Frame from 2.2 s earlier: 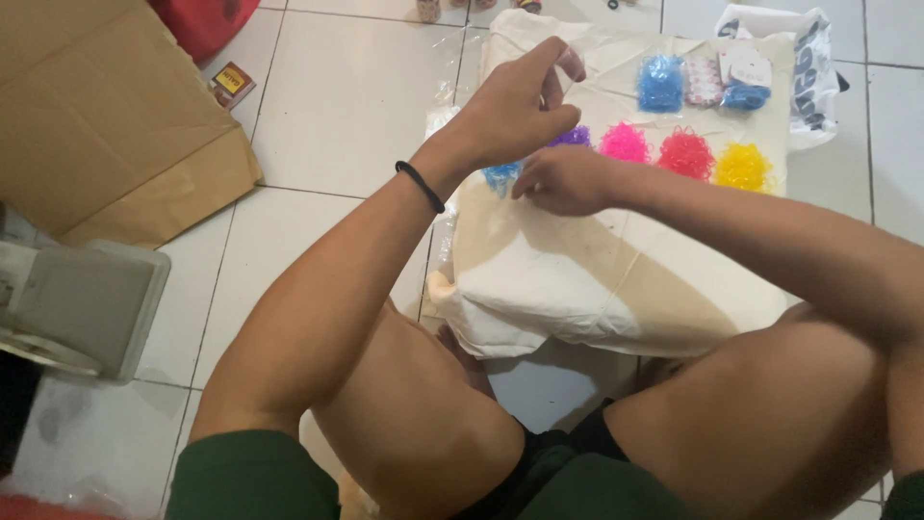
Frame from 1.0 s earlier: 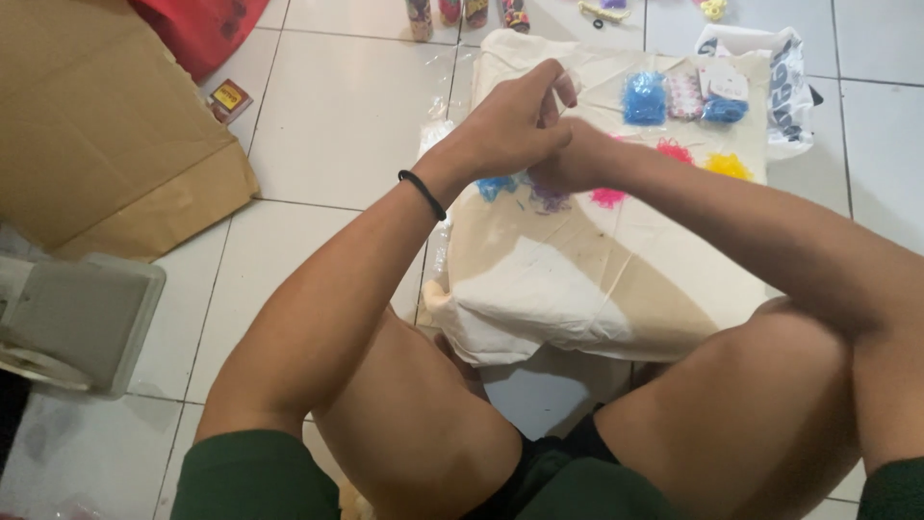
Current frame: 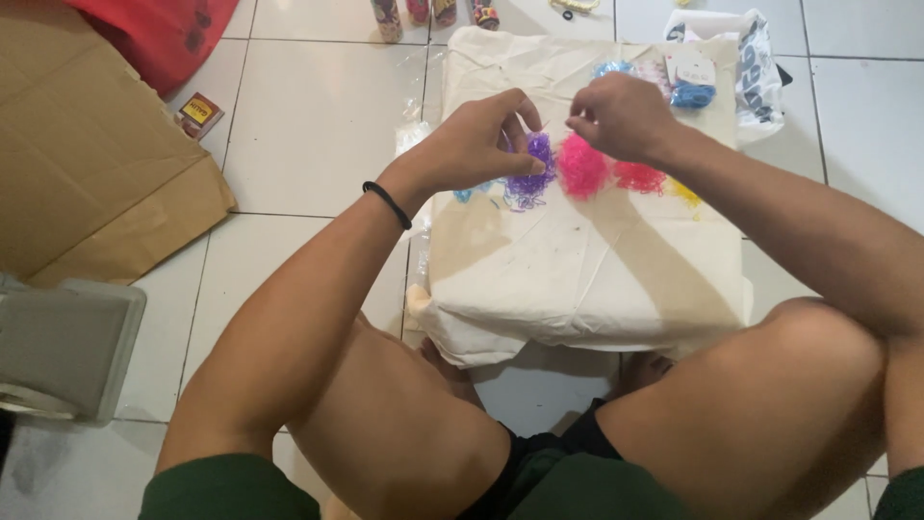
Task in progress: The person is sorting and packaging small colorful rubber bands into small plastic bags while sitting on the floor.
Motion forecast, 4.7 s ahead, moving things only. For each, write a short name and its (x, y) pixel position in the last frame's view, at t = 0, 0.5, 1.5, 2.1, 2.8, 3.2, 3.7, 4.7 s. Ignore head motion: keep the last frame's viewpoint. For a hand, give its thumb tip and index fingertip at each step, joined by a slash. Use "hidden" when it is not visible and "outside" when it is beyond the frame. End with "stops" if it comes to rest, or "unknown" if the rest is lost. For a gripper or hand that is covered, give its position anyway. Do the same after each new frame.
small bunch of pinkish-red rubber bands: hidden hidden (569, 176) (569, 171) (627, 139) (618, 143) (620, 149) (591, 137)
left hand: (531, 170)/(534, 135) (542, 182)/(545, 151) (560, 213)/(563, 186) (563, 212)/(565, 181) (620, 191)/(642, 114) (617, 196)/(634, 114) (616, 192)/(637, 110) (585, 180)/(607, 89)
right hand: (576, 119)/(583, 123) (655, 111)/(663, 108) (659, 148)/(662, 144) (659, 143)/(656, 142) (652, 146)/(660, 142) (640, 145)/(642, 149) (654, 136)/(656, 121) (630, 151)/(634, 148)

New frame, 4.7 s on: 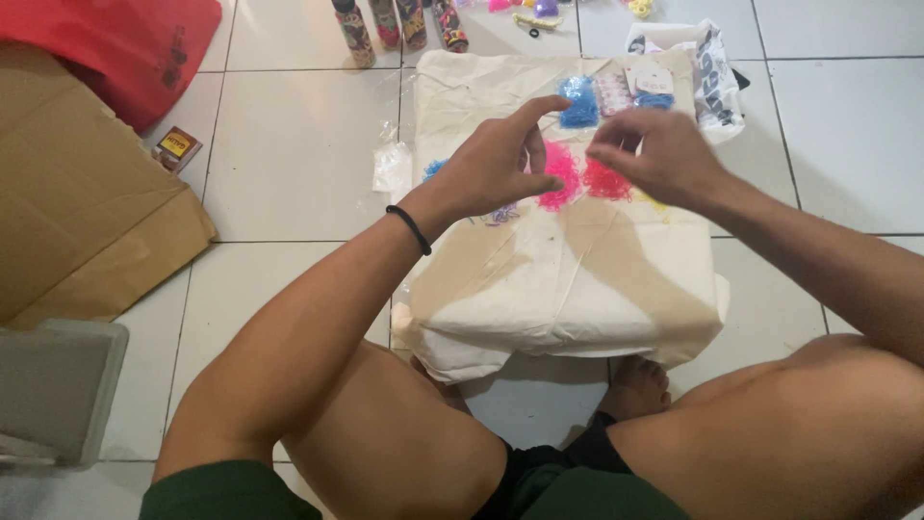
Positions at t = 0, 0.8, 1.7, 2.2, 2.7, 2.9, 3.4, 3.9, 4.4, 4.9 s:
small bunch of pinkish-red rubber bands: (556, 147) (572, 156) (572, 175) (574, 167) (562, 169) (565, 177) (570, 184) (592, 151) (603, 191) (624, 192)
left hand: (553, 188)/(567, 102) (573, 205)/(586, 108) (571, 207)/(578, 177) (571, 214)/(578, 161) (547, 199)/(567, 169) (553, 202)/(574, 170) (564, 210)/(588, 177) (589, 173)/(600, 135) (604, 212)/(606, 185) (625, 214)/(629, 186)
right hand: (596, 159)/(600, 157) (597, 177)/(582, 159) (601, 179)/(584, 172) (603, 167)/(596, 166) (615, 126)/(614, 119) (618, 171)/(618, 156) (609, 163)/(614, 157) (628, 148)/(631, 147) (699, 89)/(695, 82) (675, 129)/(675, 124)

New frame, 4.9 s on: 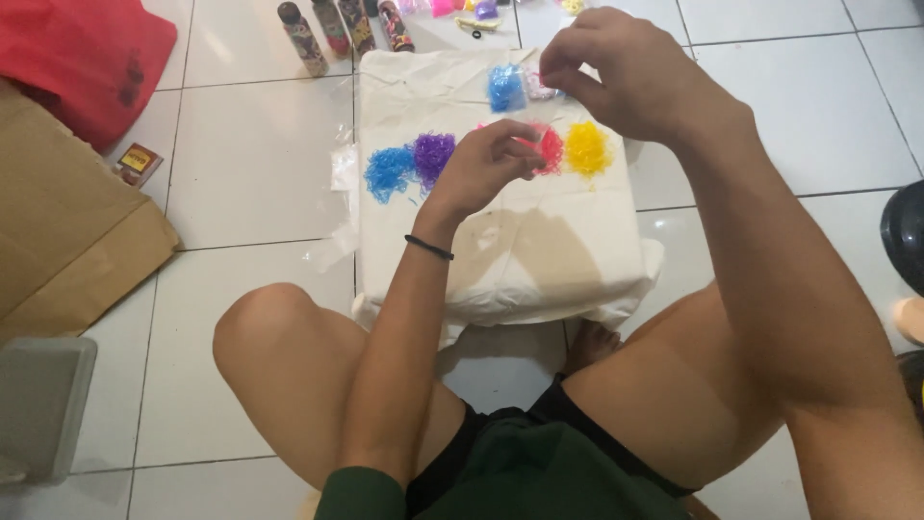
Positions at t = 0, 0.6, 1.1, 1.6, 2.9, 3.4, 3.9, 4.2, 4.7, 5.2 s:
small bunch of pinkish-red rubber bands: (531, 146) (529, 146) (503, 156) (503, 158) (508, 159) (508, 161) (509, 158) (519, 156) (512, 161) (513, 168)
left hand: (533, 165)/(536, 141) (520, 167)/(530, 144) (503, 171)/(508, 151) (498, 175)/(508, 151) (506, 173)/(512, 153) (506, 179)/(514, 157) (508, 175)/(514, 157) (513, 177)/(520, 159) (510, 179)/(515, 159) (513, 184)/(517, 163)
right hand: (554, 77)/(555, 73) (543, 89)/(548, 84) (552, 133)/(553, 127) (553, 132)/(545, 135) (535, 141)/(533, 138) (528, 141)/(532, 140) (537, 81)/(539, 77) (528, 118)/(531, 114) (537, 61)/(545, 58) (532, 162)/(542, 158)

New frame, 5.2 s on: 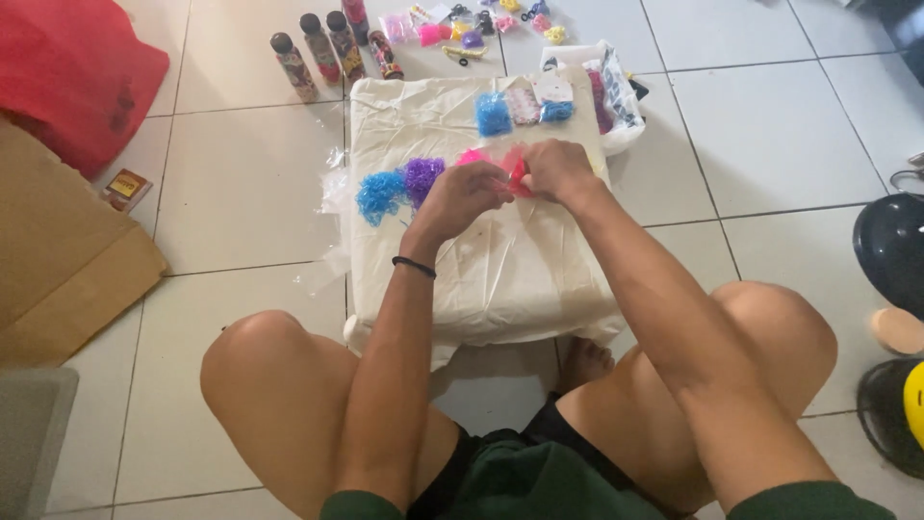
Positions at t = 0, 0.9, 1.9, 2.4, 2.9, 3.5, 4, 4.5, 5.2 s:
small bunch of pinkish-red rubber bands: (508, 185) (508, 181) (517, 181) (514, 187) (522, 186) (505, 230) stops
left hand: (509, 199)/(513, 179) (505, 197)/(510, 178) (511, 206)/(526, 178) (520, 204)/(518, 192) (521, 186)/(535, 200) (504, 219)/(513, 228) (502, 236)/(512, 218) stops
right hand: (527, 179)/(536, 176) (540, 104)/(549, 102) (521, 175)/(529, 168) (516, 202)/(527, 193) (500, 174)/(538, 193) (494, 213)/(509, 235) (536, 150)/(540, 150) (523, 185)/(537, 180) (542, 160)/(541, 159)

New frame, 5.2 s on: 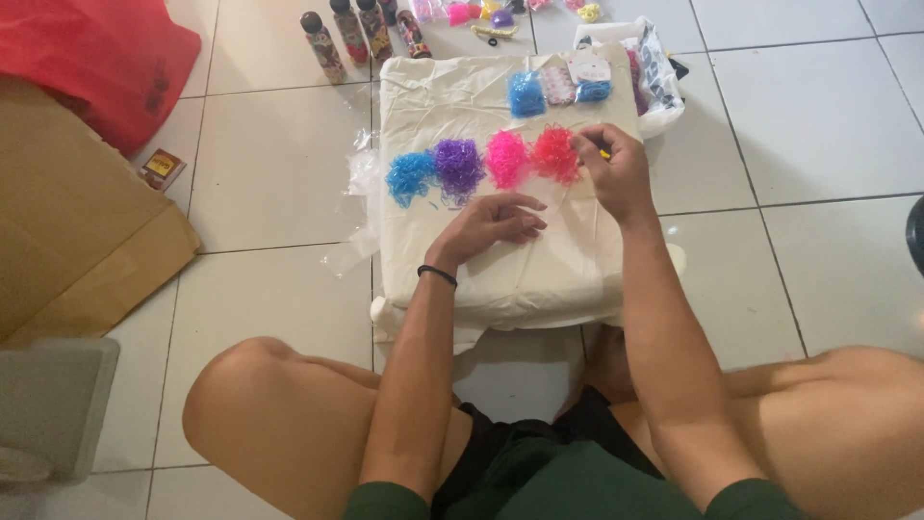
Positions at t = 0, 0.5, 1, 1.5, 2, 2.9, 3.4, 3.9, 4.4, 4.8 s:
left hand: (529, 223)/(538, 206) (526, 223)/(537, 206) (529, 237)/(538, 208) (531, 233)/(538, 213) (529, 246)/(536, 224) (534, 229)/(536, 207) stops
right hand: (574, 141)/(573, 141) (543, 172)/(539, 168) (520, 164)/(529, 189) (509, 174)/(529, 203) (506, 197)/(519, 211) (566, 176)/(567, 171) (576, 173)/(574, 173) (571, 180)/(572, 177) (579, 165)/(578, 162) (573, 165)/(572, 159)

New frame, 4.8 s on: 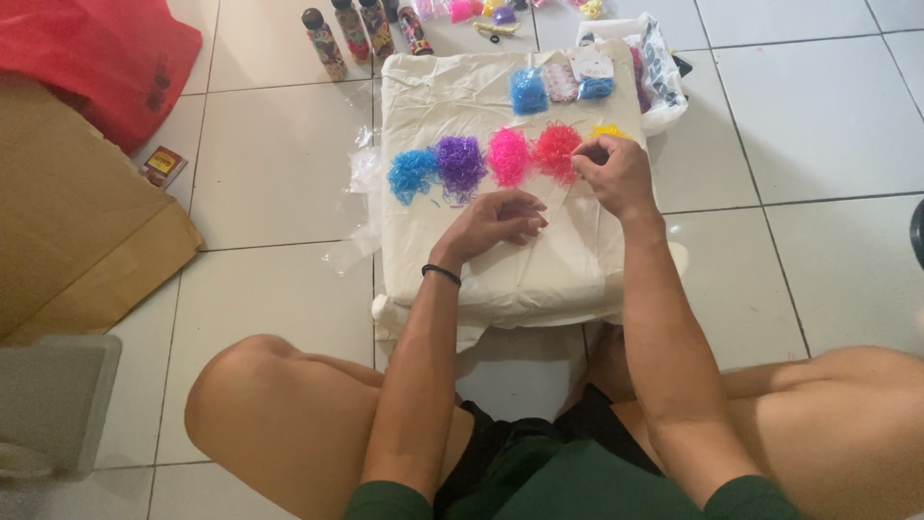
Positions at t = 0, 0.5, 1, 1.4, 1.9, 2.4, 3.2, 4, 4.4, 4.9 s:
left hand: (538, 227)/(539, 204) (537, 228)/(538, 207) (538, 229)/(537, 205) (535, 228)/(536, 213) (532, 242)/(539, 222) (538, 244)/(538, 230) (534, 245)/(535, 235) (540, 245)/(548, 229) (542, 224)/(544, 212) (542, 230)/(543, 219)
right hand: (577, 163)/(576, 156) (562, 176)/(552, 166) (552, 171)/(542, 161) (530, 205)/(526, 208) (531, 207)/(529, 214) (527, 207)/(536, 212) (518, 229)/(542, 223) (555, 176)/(550, 173) (546, 191)/(545, 193) (551, 177)/(551, 178)

